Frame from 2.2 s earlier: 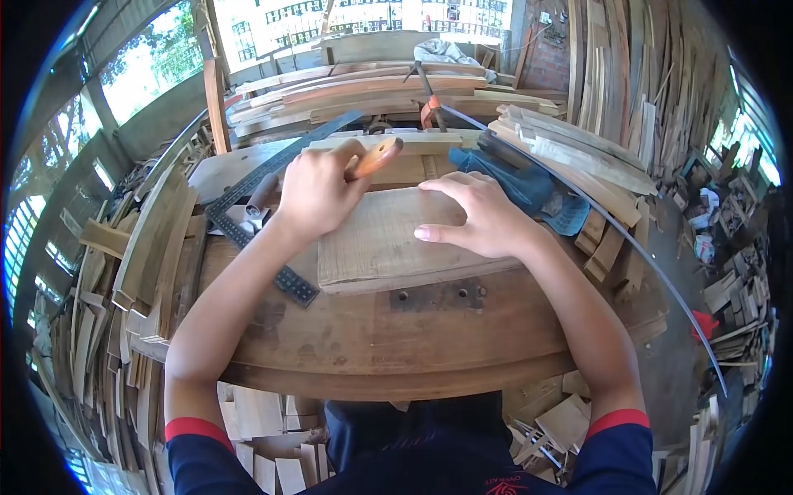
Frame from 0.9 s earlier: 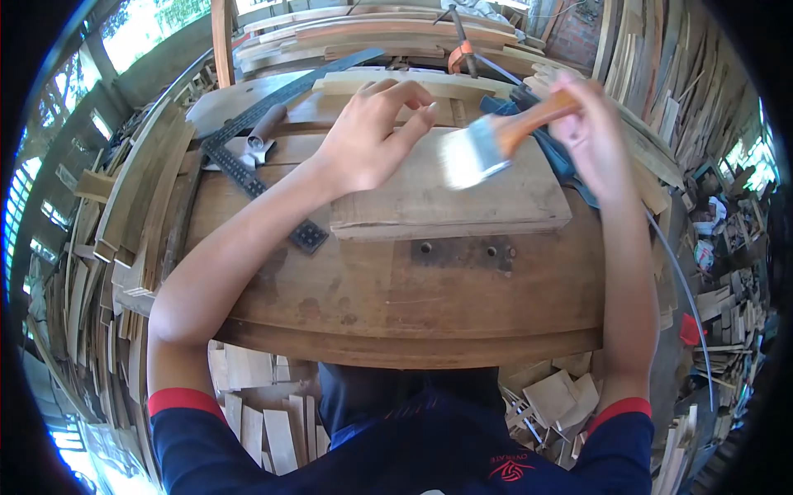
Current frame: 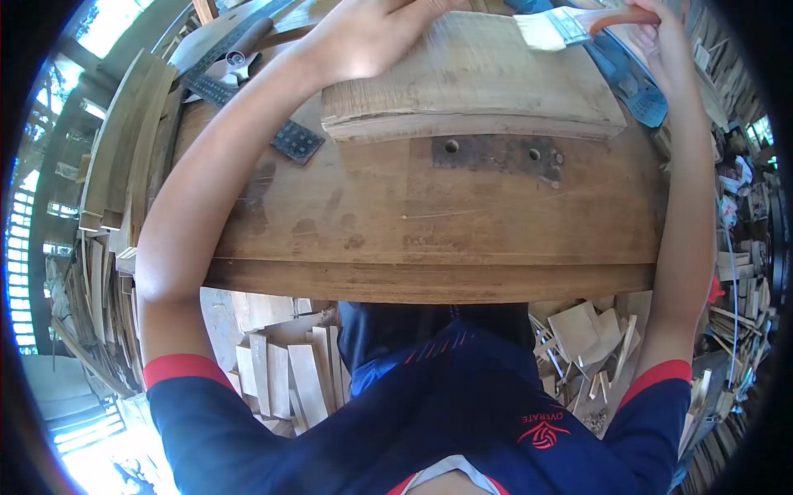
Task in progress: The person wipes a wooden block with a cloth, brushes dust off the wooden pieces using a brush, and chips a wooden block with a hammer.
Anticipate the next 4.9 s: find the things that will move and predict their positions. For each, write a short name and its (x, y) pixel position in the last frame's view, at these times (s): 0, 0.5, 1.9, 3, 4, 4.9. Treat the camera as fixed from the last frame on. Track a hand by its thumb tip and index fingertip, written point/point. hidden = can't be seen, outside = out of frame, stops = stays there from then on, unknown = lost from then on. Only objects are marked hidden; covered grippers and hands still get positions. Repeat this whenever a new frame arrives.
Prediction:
paintbrush with orange wooden handle: (589, 21) (552, 29) (619, 30) outside (610, 113) (607, 31)
left hand: outside/(435, 4) (465, 2)/(435, 15) (472, 10)/(437, 2) (457, 16)/(428, 24) (469, 2)/(439, 11) (459, 17)/(445, 8)
right hand: (645, 0)/(635, 2) outside/(611, 0) outside unknown

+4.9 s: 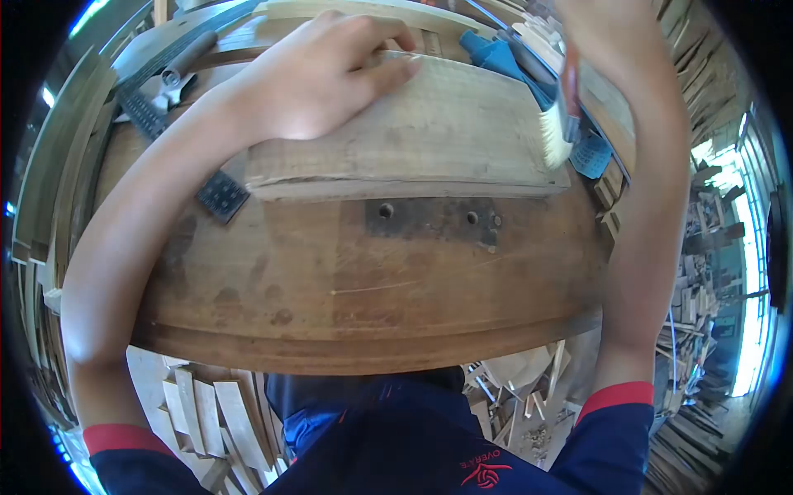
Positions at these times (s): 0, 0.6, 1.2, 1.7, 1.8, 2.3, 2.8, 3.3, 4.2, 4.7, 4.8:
paintbrush with orange wooden handle: (569, 89) (567, 87) (571, 97) (575, 108) (576, 111) outside (494, 10) (469, 46) (364, 39) (500, 55) (452, 29)
right hand: outside outside/(551, 14) unknown

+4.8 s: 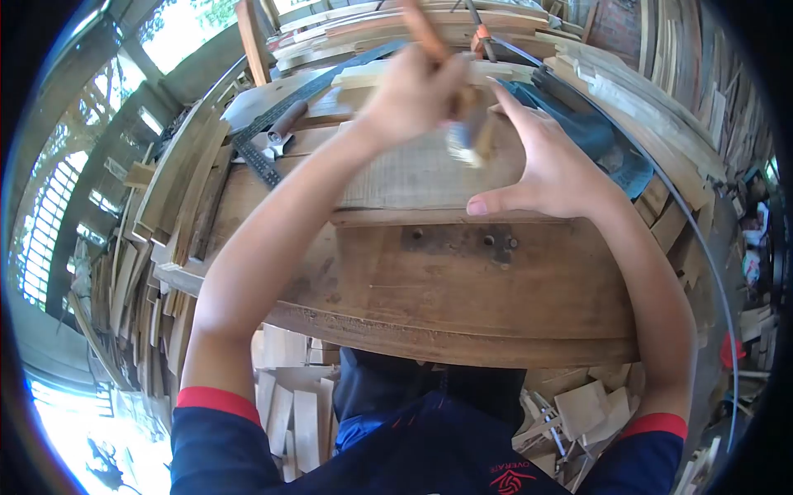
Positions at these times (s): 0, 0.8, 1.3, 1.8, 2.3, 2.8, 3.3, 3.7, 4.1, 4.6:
paintbrush with orange wooden handle: (454, 89) (405, 105) (492, 102) (436, 115) (577, 120) (589, 117) (546, 84) (463, 85) (463, 99) (428, 138)
left hand: (465, 62)/(442, 90) (417, 75)/(412, 106) (504, 79)/(482, 97) (427, 113)/(405, 118) (444, 129)/(429, 91) (423, 120)/(399, 126) (416, 117)/(405, 120) (413, 118)/(404, 120) (415, 121)/(405, 121) (416, 120)/(398, 126)
right hand: (471, 212)/(496, 90) (469, 212)/(496, 88) (471, 215)/(489, 91) (470, 184)/(490, 83) (564, 62)/(574, 74) (561, 66)/(572, 80) (523, 39)/(542, 69) (446, 60)/(472, 80) (438, 74)/(469, 95) (404, 110)/(429, 118)

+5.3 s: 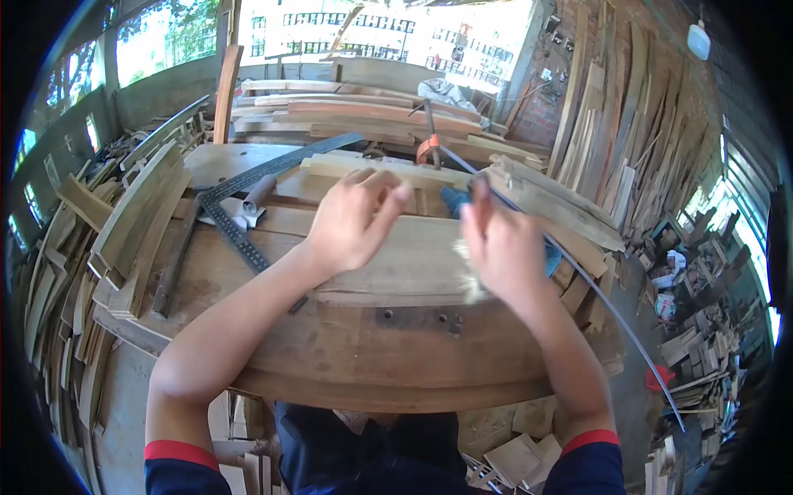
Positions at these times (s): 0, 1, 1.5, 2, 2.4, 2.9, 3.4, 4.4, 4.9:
paintbrush with orange wooden handle: (475, 238) (420, 196) (318, 188) (421, 193) (379, 193) (346, 178) (458, 215) (431, 145) (455, 162)
thick rectangular wooden block: (413, 264) (413, 264) (413, 264) (413, 264) (413, 264) (413, 264) (413, 264) (401, 247) (401, 258)
left hand: (404, 199)/(393, 199) (416, 206)/(412, 196) (336, 167)/(324, 171) (430, 177)/(416, 189) (364, 205)/(375, 175) (369, 158)/(345, 166) (476, 202)/(460, 200) (471, 133)/(429, 136) (493, 147)/(456, 154)
right hand: (454, 212)/(465, 225) (419, 305)/(428, 225) (417, 302)/(431, 226) (419, 302)/(432, 230) (415, 299)/(430, 226) (416, 301)/(432, 233) (437, 296)/(444, 210) (420, 281)/(450, 185) (490, 95)/(469, 114)

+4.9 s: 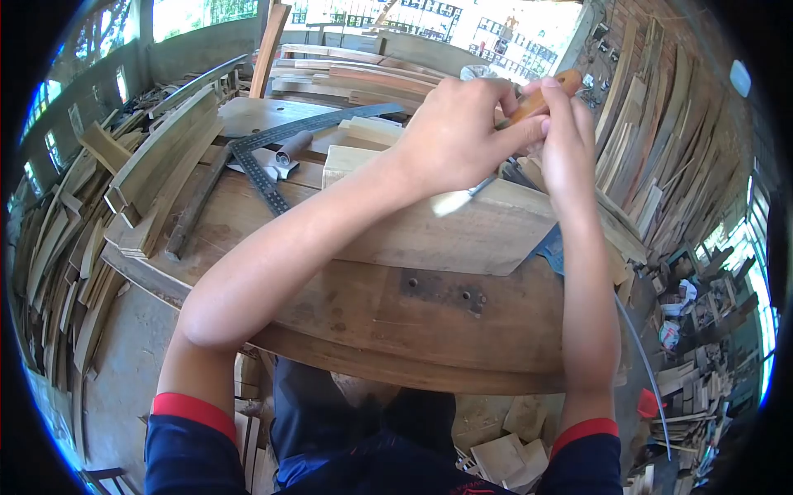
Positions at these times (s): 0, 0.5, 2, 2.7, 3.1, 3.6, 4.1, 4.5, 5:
paintbrush with orange wooden handle: (506, 136) (520, 151) (582, 175) (560, 165) (445, 159) (392, 98) (515, 145) (467, 145) (385, 107)
thick rectangular wooden block: (440, 223) (452, 221) (446, 224) (459, 230) (470, 247) (458, 228) (444, 226) stops
left hand: (547, 126)/(508, 129) (469, 204)/(409, 158) (467, 209)/(402, 167) (464, 205)/(409, 169) (480, 205)/(437, 152) (408, 114)/(403, 90) (531, 149)/(511, 136) (442, 153)/(446, 122) (409, 113)/(386, 101)
right hand: (548, 78)/(523, 95) (501, 89)/(511, 117) (613, 131)/(609, 154) (575, 99)/(584, 117) (461, 69)/(466, 64) (476, 128)/(494, 142) (503, 245)/(525, 187) (505, 245)/(528, 189) (501, 257)/(528, 224)

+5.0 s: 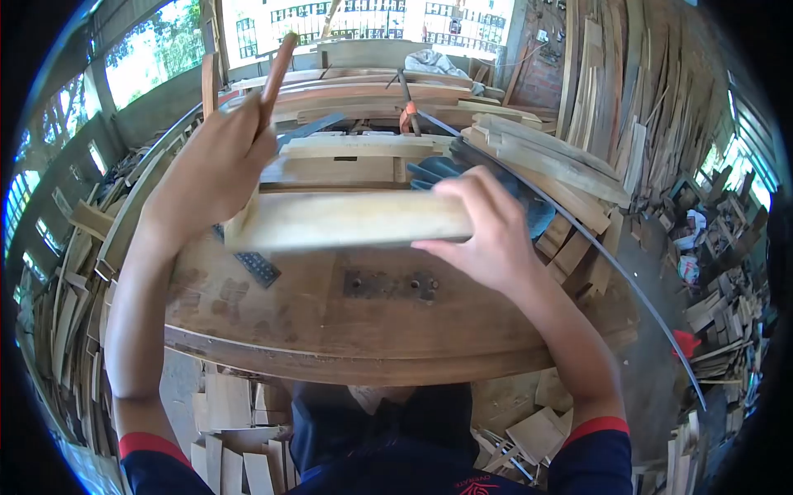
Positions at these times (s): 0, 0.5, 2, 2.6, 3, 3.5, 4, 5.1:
paintbrush with orange wooden handle: (260, 136) (288, 188) (417, 165) (431, 190) (493, 188) (481, 192) (429, 173) (381, 193)
thick rectangular wooden block: (365, 220) (344, 253) (393, 248) stops
left hand: (278, 134)/(264, 130) (286, 201)/(279, 188) (357, 176)/(351, 173) (346, 177)/(344, 181) (347, 176)/(341, 179) (349, 175)/(341, 185) (351, 178)/(345, 179) (393, 188)/(382, 205)
right hand: (428, 238)/(442, 197) (397, 298)/(389, 248) (389, 124)/(405, 134) (391, 122)/(409, 141) (481, 141)/(494, 165) (467, 142)/(483, 167) (408, 131)/(425, 141) (426, 213)/(422, 198)

